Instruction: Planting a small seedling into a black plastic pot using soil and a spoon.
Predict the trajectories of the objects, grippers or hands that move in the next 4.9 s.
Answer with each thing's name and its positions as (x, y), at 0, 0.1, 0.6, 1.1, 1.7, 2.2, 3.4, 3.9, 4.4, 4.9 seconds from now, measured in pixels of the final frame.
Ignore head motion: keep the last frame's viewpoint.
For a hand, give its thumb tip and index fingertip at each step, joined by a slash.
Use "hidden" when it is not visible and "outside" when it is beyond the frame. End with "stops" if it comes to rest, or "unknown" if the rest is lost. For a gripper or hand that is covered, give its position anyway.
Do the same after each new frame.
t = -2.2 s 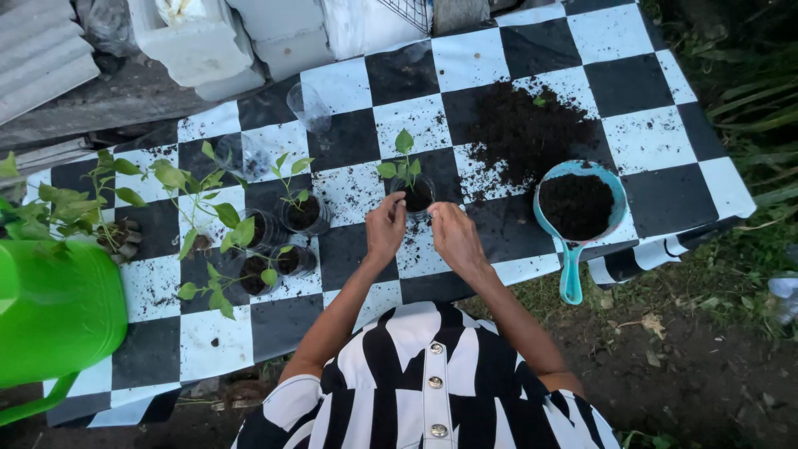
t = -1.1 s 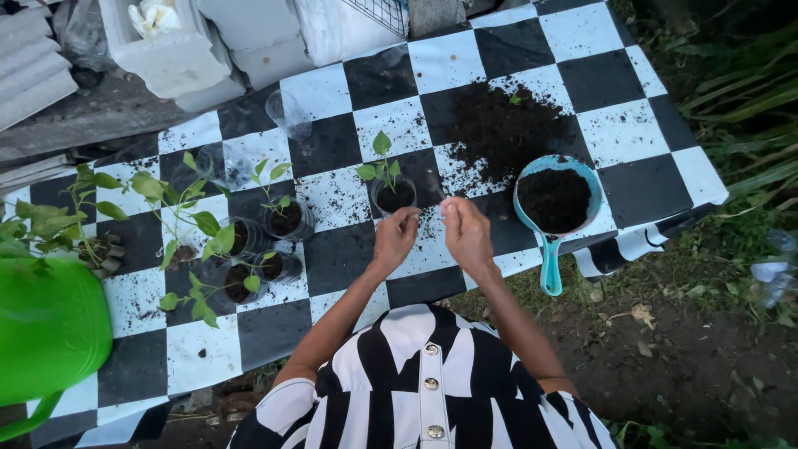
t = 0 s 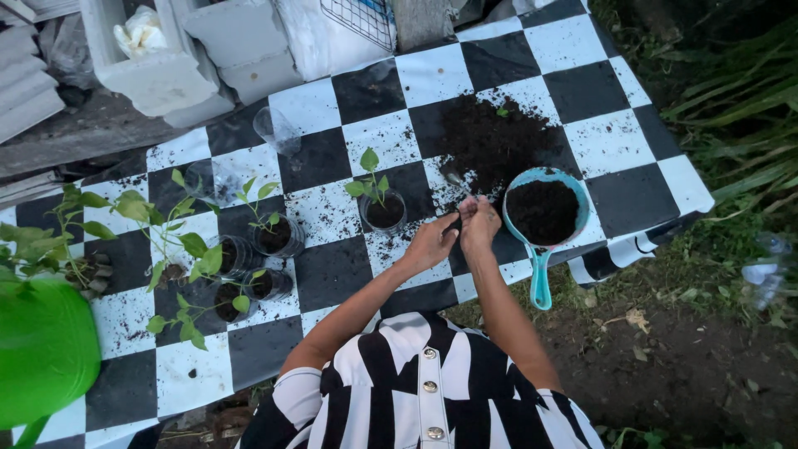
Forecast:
metal spoon: (464, 187) (466, 187) (478, 176) (479, 173) (480, 172) (472, 179) (427, 224) (406, 235) (401, 238) (404, 241)
left hand: (454, 229)/(459, 211) (452, 229)/(455, 214) (445, 229)/(449, 214) (443, 232)/(446, 219) (436, 236)/(441, 222) (414, 239)/(421, 229) (384, 231)/(378, 220) (385, 235)/(379, 224) stops
right hand: (485, 198)/(480, 194) (486, 195)/(480, 194) (496, 178)/(490, 177) (494, 179)/(492, 172) (497, 181)/(494, 173) (492, 191)/(489, 185) (451, 232)/(442, 228) (410, 243)/(403, 236) (408, 243)/(400, 238) (412, 247)/(404, 243)

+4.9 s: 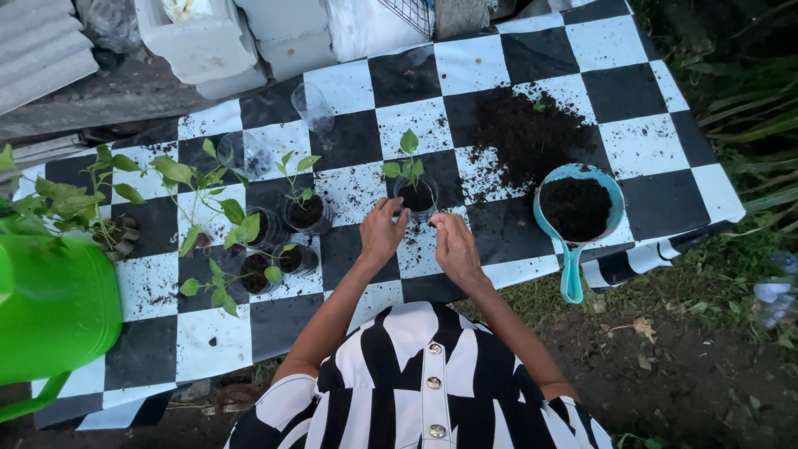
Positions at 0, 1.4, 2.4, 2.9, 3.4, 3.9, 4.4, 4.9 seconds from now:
metal spoon: (430, 215) (434, 205) (417, 199) (425, 202) (430, 199) (435, 192) (433, 187) (433, 178)
right hand: (437, 221)/(430, 217) (441, 212)/(436, 201) (421, 212)/(418, 203) (426, 219)/(425, 209) (434, 213)/(433, 208) (439, 192)/(436, 189) (438, 190)/(437, 189) (443, 177)/(437, 176)

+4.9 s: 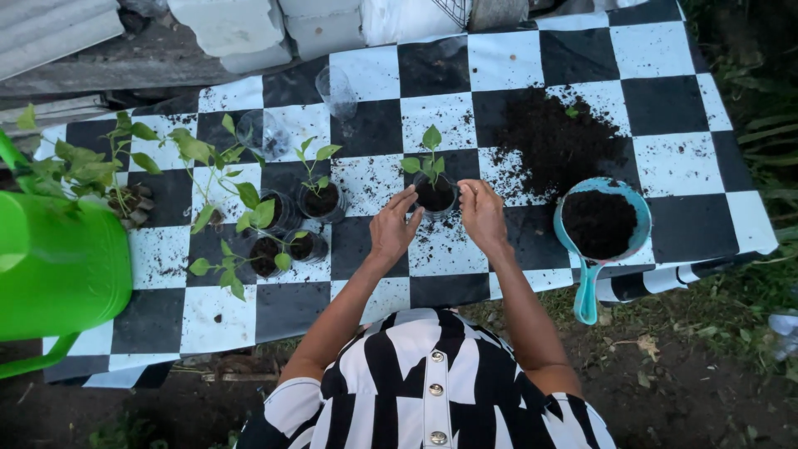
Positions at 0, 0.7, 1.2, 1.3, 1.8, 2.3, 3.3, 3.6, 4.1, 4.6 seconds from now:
metal spoon: (454, 186) (454, 181) (455, 192) (453, 198) (434, 210) (428, 209) (447, 197) (453, 196) (449, 191) (453, 187)
right hand: (464, 186)/(458, 184) (464, 182)/(460, 180) (462, 196)/(460, 195) (461, 203)/(458, 203) (434, 229)/(429, 220) (428, 226)/(425, 218) (453, 203)/(450, 198) (459, 199)/(459, 196) (454, 196)/(452, 191) (465, 187)/(457, 185)

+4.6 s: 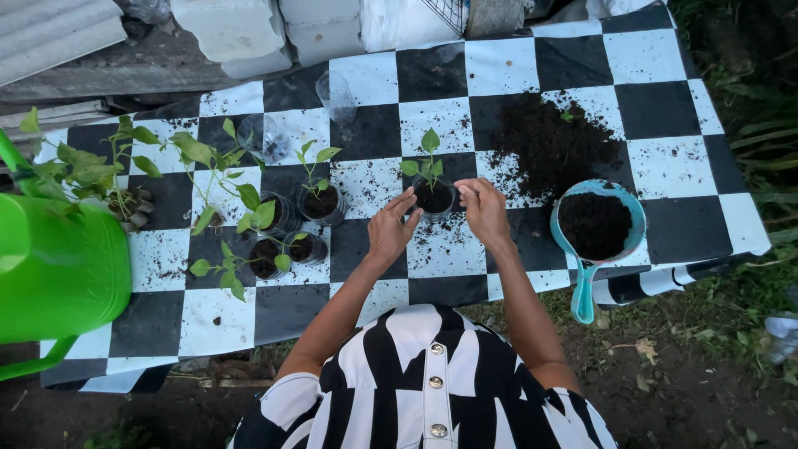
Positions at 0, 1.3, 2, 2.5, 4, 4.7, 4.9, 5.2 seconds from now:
left hand: (420, 208)/(416, 195) (424, 213)/(418, 200) (428, 213)/(423, 207) stops
right hand: (463, 185)/(456, 183) (457, 202)/(452, 199) stops

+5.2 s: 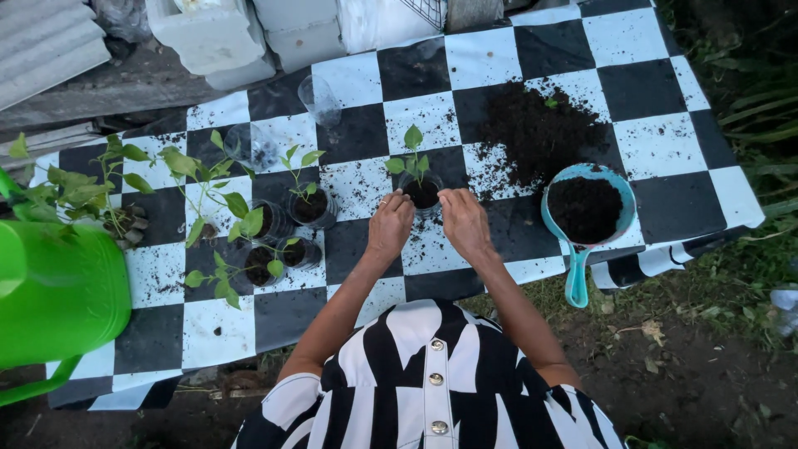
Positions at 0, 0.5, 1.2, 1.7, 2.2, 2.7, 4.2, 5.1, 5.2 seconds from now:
metal spoon: (436, 190) (437, 199) (431, 202) (485, 186) (495, 169) (489, 174) (504, 158) (511, 156) (511, 158)
left hand: (416, 207)/(414, 202) (415, 207)/(413, 201) (417, 208)/(413, 202) (436, 220)/(430, 214) (453, 224)/(448, 218) (458, 224)/(453, 218) (464, 230)/(458, 223) stops
right hand: (439, 198)/(438, 194) (445, 211)/(442, 207) (442, 214)/(438, 209) (509, 187)/(500, 185) (518, 173)/(511, 169) (495, 179)/(498, 175) (504, 164)/(511, 163) (524, 158)/(525, 156) (526, 160)/(525, 158)

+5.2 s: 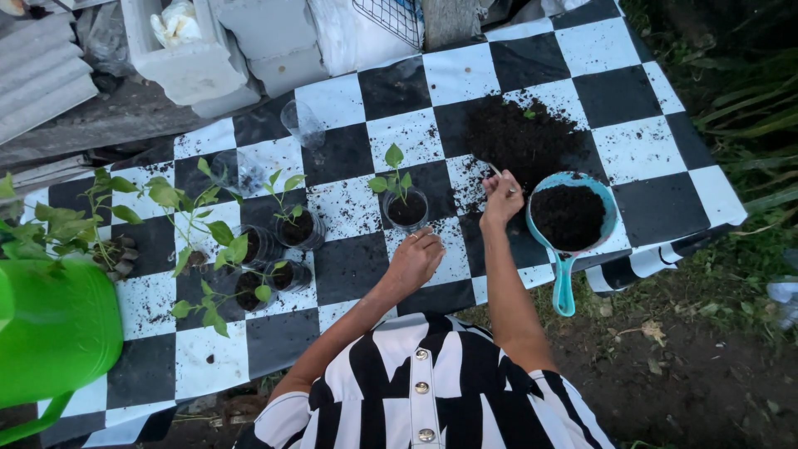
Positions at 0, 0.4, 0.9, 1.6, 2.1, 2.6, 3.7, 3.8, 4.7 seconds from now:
metal spoon: (495, 171) (497, 176) (497, 184) (491, 204) (476, 214) (458, 219) (435, 225) (432, 226) (421, 226)
left hand: (448, 250)/(442, 244) (439, 248)/(435, 240) (442, 249)/(440, 239) (431, 246)/(429, 239) (418, 241)/(417, 233) (415, 238)/(413, 231) (414, 242)/(414, 234) (415, 244)/(415, 236) (425, 259)/(422, 254)
right hand: (509, 173)/(509, 170) (512, 179)/(511, 174) (522, 192)/(515, 186) (521, 209)/(509, 204) (510, 215)/(498, 211) (493, 218)/(480, 216) (451, 222)/(443, 223) (446, 225)/(439, 224) (430, 237)/(424, 235)

